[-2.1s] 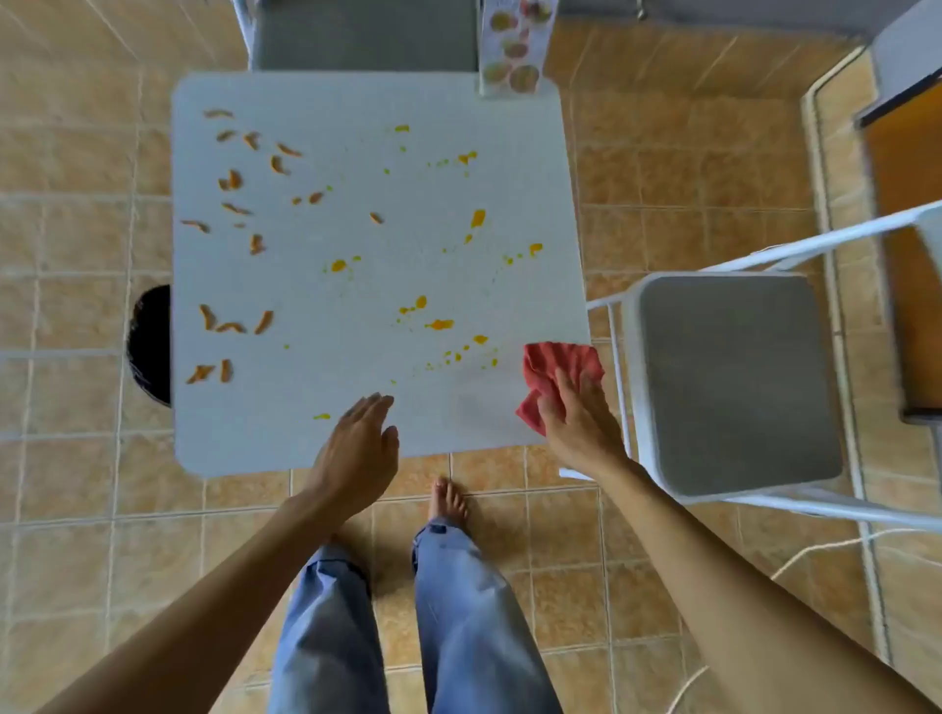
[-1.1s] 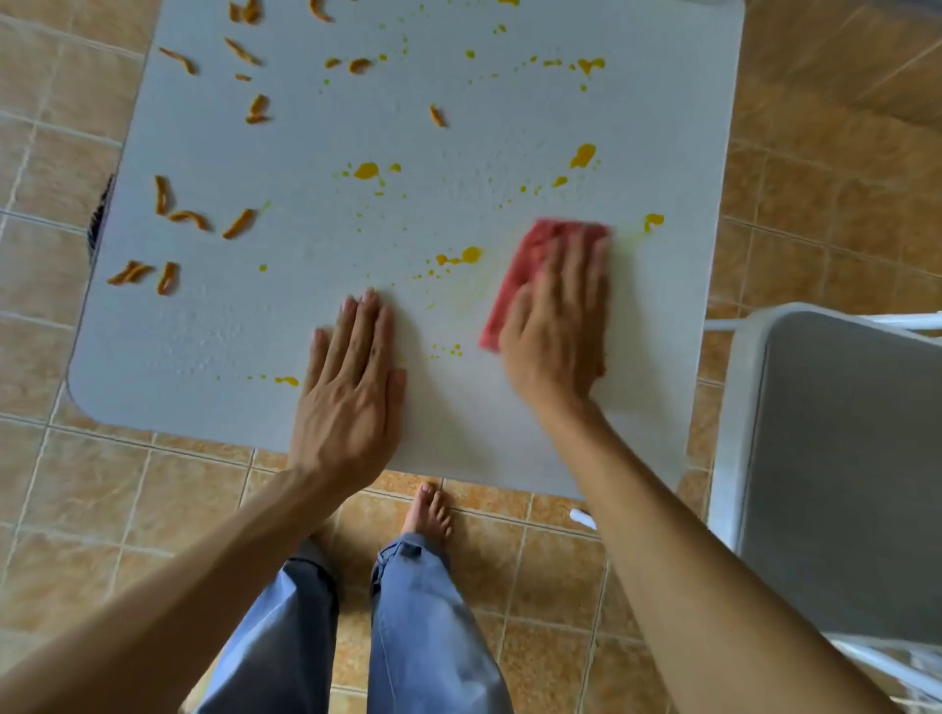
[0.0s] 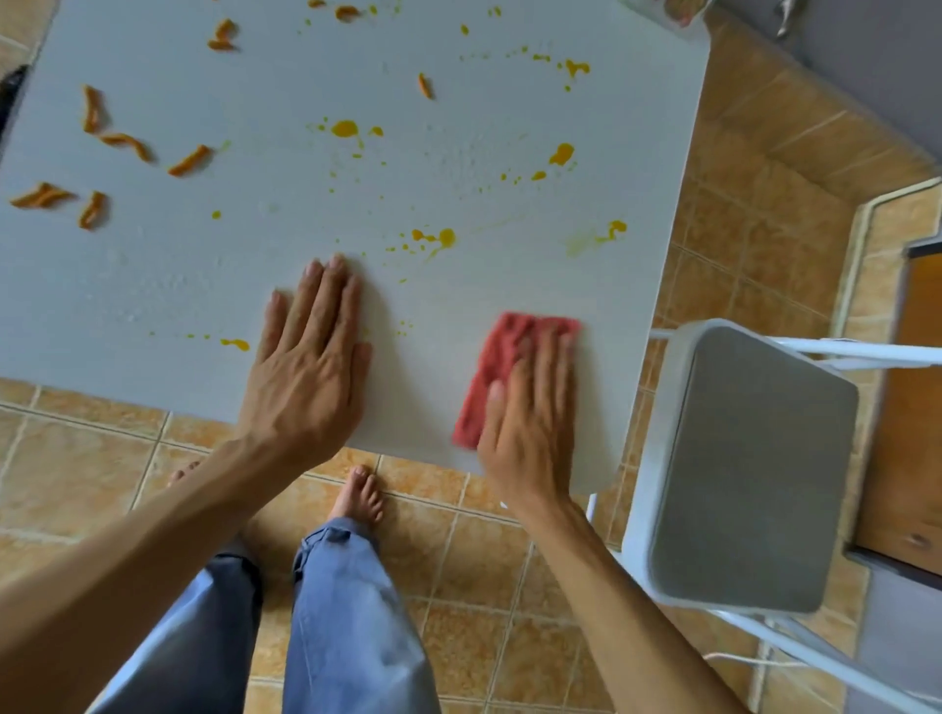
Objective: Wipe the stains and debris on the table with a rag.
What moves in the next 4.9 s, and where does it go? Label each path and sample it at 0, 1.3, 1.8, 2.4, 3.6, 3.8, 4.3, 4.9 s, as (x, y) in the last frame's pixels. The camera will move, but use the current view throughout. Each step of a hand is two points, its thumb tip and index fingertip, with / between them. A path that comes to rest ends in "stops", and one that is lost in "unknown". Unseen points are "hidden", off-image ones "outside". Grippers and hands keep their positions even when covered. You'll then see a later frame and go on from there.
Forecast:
red rag: (518, 380) (165, 371) (115, 260) (149, 244) (473, 226) (435, 270) (581, 225) (578, 153)
bunch of orange snack debris: (140, 118) (140, 118) (136, 21) outside stops
left hand: (359, 340)/(342, 276) outside outside outside (290, 252)/(265, 188) (363, 219)/(340, 158) (368, 192)/(343, 130) (374, 191)/(345, 131)
right hand: (504, 379)/(534, 341) (117, 396)/(146, 326) (76, 255)/(113, 192) (115, 227)/(161, 183) (455, 218)/(481, 181) (410, 273)/(424, 218) (566, 207)/(599, 182) (545, 144)/(560, 103)

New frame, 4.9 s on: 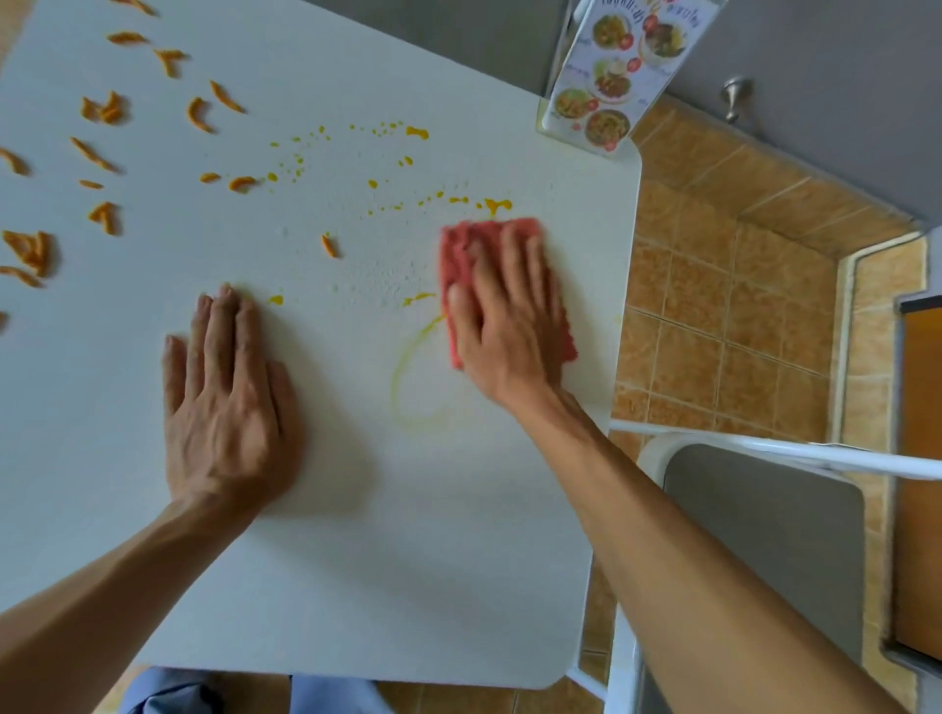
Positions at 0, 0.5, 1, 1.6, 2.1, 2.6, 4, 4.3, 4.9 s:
red rag: (503, 291) (458, 354) (458, 334) (477, 218) (482, 132) (350, 107) (575, 303) (486, 355) (309, 215)
left hand: (271, 365)/(238, 304) (270, 360)/(237, 301) (266, 365)/(232, 306) (262, 303)/(228, 248) (264, 307)/(230, 252) (264, 306)/(230, 251) (264, 303)/(229, 249) (265, 300)/(230, 246) (145, 419)/(106, 357)
right hand: (464, 289)/(481, 242) (416, 365)/(427, 311) (422, 330)/(445, 287) (450, 216)/(460, 169) (455, 110)/(488, 75) (308, 91)/(333, 57) (559, 289)/(593, 272) (480, 370)/(481, 312) (239, 193)/(291, 161)

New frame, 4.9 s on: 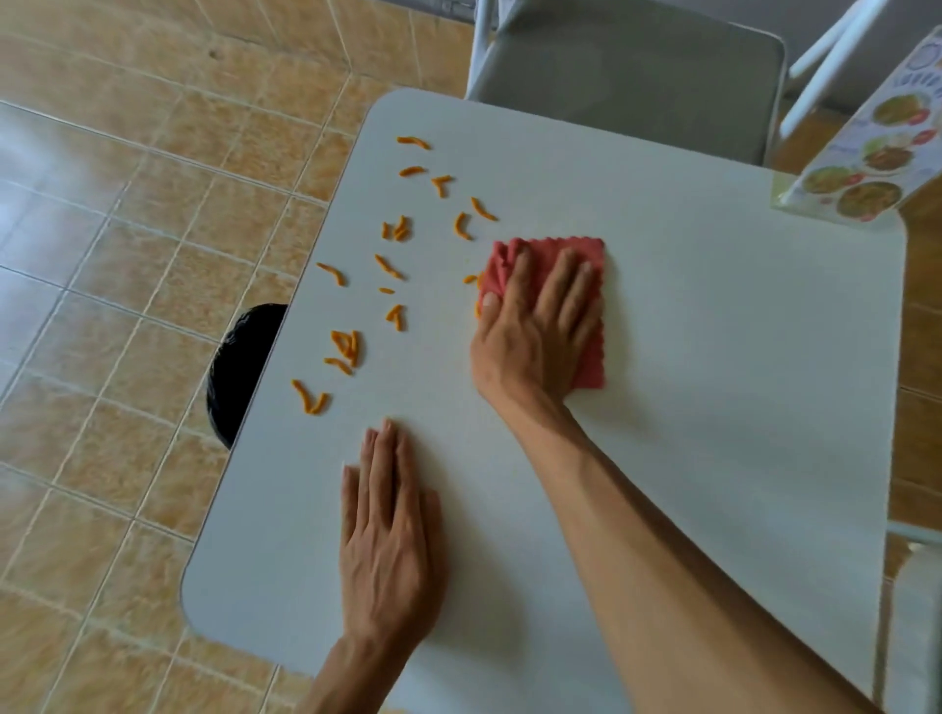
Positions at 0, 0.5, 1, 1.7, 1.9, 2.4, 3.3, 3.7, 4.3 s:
red rag: (548, 309) (628, 401) (522, 468) (444, 477) (301, 525) (406, 609) (597, 645) (493, 498) (618, 344)
left hand: (421, 493)/(393, 436) (421, 490)/(390, 436) (421, 491)/(390, 438) (220, 608)/(219, 537) (216, 609)/(221, 537) (226, 607)/(222, 534) (249, 549)/(245, 479) (350, 474)/(291, 440) (345, 435)/(278, 428)
right hand: (496, 295)/(532, 261) (592, 381)/(627, 353) (486, 473)/(499, 420) (425, 480)/(450, 431) (270, 542)/(285, 481) (368, 605)/(411, 559) (588, 658)/(623, 599) (451, 512)/(465, 450) (589, 347)/(604, 299)

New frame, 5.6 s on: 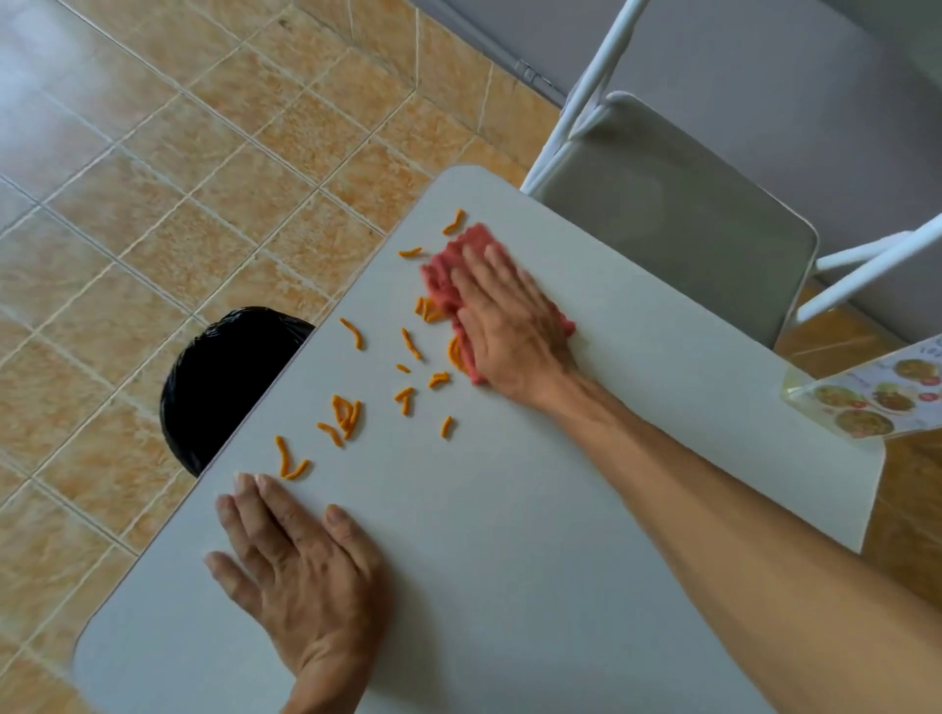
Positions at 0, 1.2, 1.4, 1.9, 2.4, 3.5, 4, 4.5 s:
red rag: (490, 299) (415, 312) (444, 244) (487, 315) (586, 470) (412, 578) (324, 560) (225, 540)
bunch of orange snack debris: (408, 350) (397, 388) (400, 384) (388, 383) (366, 397) (366, 397) (358, 394) (349, 391)
left hand: (331, 513)/(255, 485) (348, 522)/(277, 491) (334, 518)/(262, 488) (328, 515)/(256, 488) (327, 516)/(256, 486) (145, 629)/(169, 540) unknown
right hand: (465, 304)/(464, 267) (402, 325)/(359, 312) (450, 252)/(402, 233) (468, 341)/(453, 302) (565, 465)/(590, 430) (385, 573)/(439, 548) unknown

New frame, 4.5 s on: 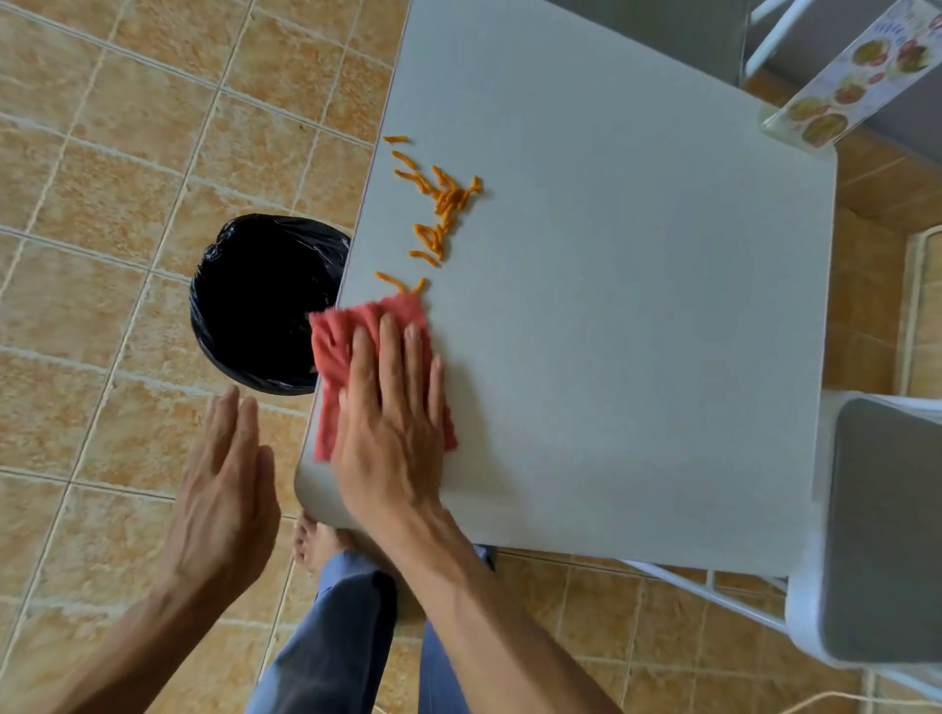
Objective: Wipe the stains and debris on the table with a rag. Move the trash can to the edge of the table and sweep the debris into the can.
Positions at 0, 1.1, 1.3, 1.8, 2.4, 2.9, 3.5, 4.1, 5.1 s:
red rag: (380, 375) (519, 347) (553, 290) (568, 306) (568, 306) (568, 306) (568, 306) (568, 284) (415, 237)
trash can with black liner: (274, 302) (274, 302) (274, 302) (274, 302) (274, 302) (250, 288) (157, 236) (262, 189) (313, 212)
left hand: (262, 449)/(243, 397) (389, 303)/(352, 254) (392, 304)/(356, 255) (331, 286)/(302, 239) (148, 327)/(155, 290) (169, 307)/(168, 247) (49, 287)/(28, 192) (157, 242)/(129, 128) (243, 274)/(233, 161)
right hand: (355, 388)/(376, 329) (510, 357)/(531, 312) (546, 294)/(568, 258) (410, 294)/(414, 245) (326, 294)/(346, 259) (330, 314)/(337, 271) (282, 274)/(272, 194) (525, 234)/(547, 208) (388, 198)/(394, 153)

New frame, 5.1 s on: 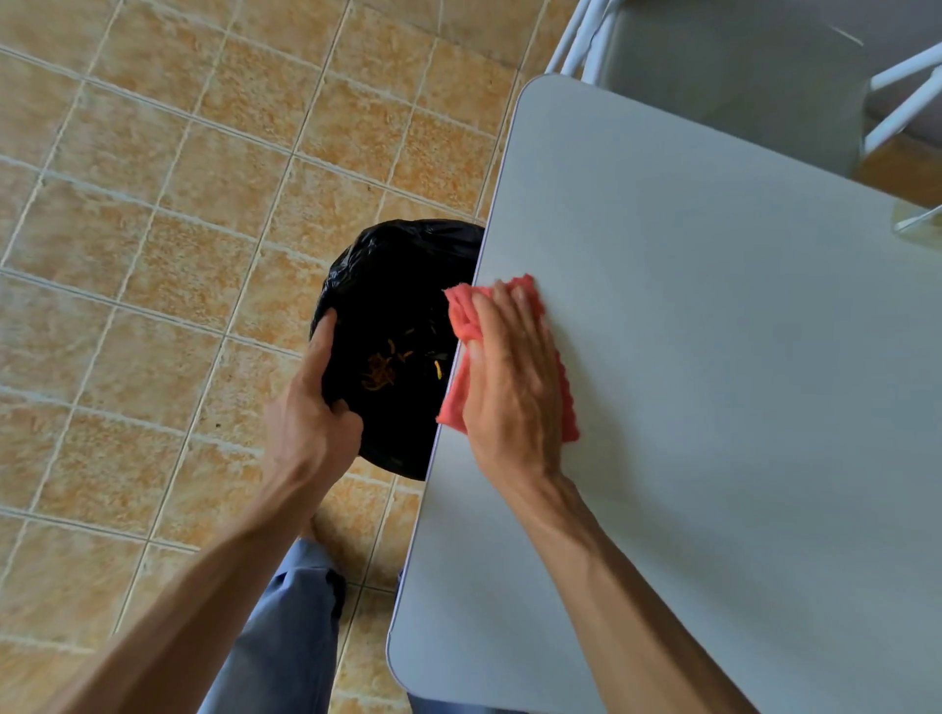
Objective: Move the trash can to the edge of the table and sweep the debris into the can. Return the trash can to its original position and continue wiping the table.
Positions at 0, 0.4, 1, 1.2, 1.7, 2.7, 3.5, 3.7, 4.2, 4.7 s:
red rag: (505, 361) (631, 406) (591, 436) (615, 414) (612, 444) (612, 444) (608, 404) (587, 362) (545, 236) (594, 218)
trash can with black liner: (405, 346) (395, 381) (403, 387) (394, 386) (302, 365) (325, 339) stops
left hand: (336, 418)/(331, 304) (322, 448)/(314, 337) (334, 457)/(331, 345) (325, 458)/(315, 352) (212, 451)/(186, 348) (249, 383)/(240, 323) (437, 418)/(439, 358) (483, 438)/(483, 371) (496, 432)/(486, 367) (498, 430)/(487, 366)
right hand: (485, 338)/(494, 292) (614, 370)/(650, 347) (572, 423)/(604, 386) (598, 387)/(631, 353) (351, 366)/(360, 313) (401, 361)/(415, 320) (580, 408)/(616, 358) (543, 366)/(547, 315) (538, 260)/(518, 212) (582, 224)/(576, 179)

